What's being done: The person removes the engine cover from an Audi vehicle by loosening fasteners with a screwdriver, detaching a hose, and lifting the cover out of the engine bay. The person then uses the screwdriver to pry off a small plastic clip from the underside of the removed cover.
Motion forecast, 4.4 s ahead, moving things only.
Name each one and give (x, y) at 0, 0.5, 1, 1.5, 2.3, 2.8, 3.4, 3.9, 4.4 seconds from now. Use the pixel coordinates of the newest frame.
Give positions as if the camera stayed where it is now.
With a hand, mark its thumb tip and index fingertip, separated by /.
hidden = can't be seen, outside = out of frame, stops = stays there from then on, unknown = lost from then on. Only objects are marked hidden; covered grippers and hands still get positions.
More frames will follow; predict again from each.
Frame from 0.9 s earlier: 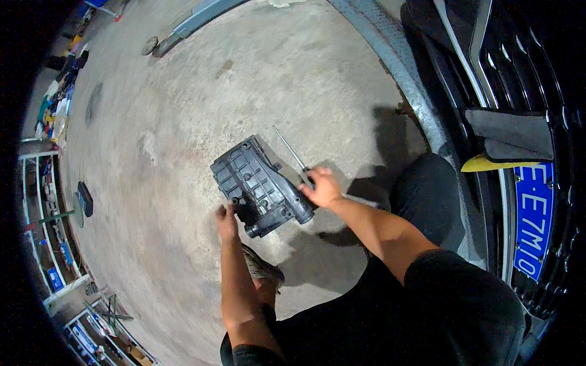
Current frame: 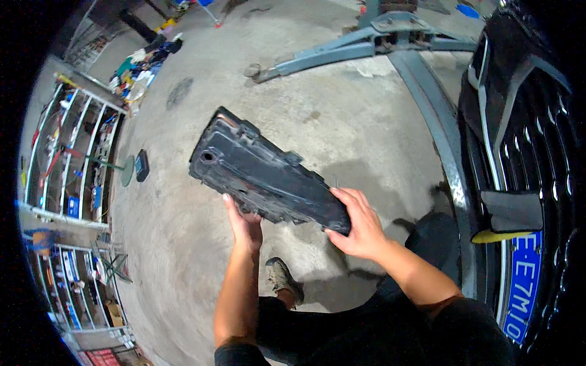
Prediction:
black plastic engine cover (air filter housing): (266, 176) (277, 219) (365, 239) (390, 258) (363, 269) (360, 275) (365, 275) (358, 271) (356, 273)
left hand: (223, 196)/(244, 186) (247, 225)/(260, 210) (319, 233)/(344, 221) (313, 233)/(313, 217) (362, 270)/(346, 237) (366, 281)/(334, 250) (371, 284)/(341, 248) (369, 281)/(339, 247) (367, 283)/(338, 253)
right hand: (331, 231)/(332, 189) (345, 280)/(345, 212) (396, 246)/(404, 205) (409, 252)/(420, 226) (378, 270)/(383, 241) (380, 281)/(382, 262) (384, 284)/(391, 268) (381, 280)/(387, 267) (380, 285)/(387, 271)

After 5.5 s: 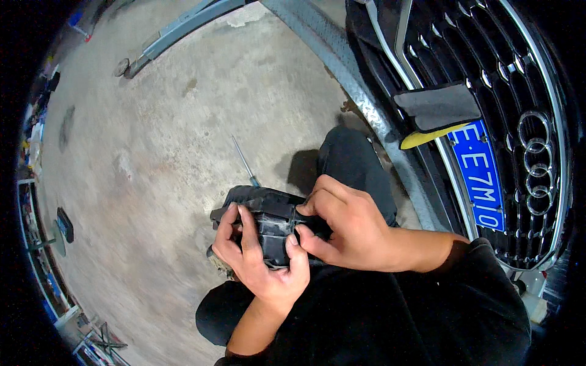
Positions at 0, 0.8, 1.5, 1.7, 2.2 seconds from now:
black plastic engine cover (air filter housing): (273, 227) (280, 326) hidden hidden hidden
right hand: (305, 233)/(309, 212) outside/(370, 285) unknown

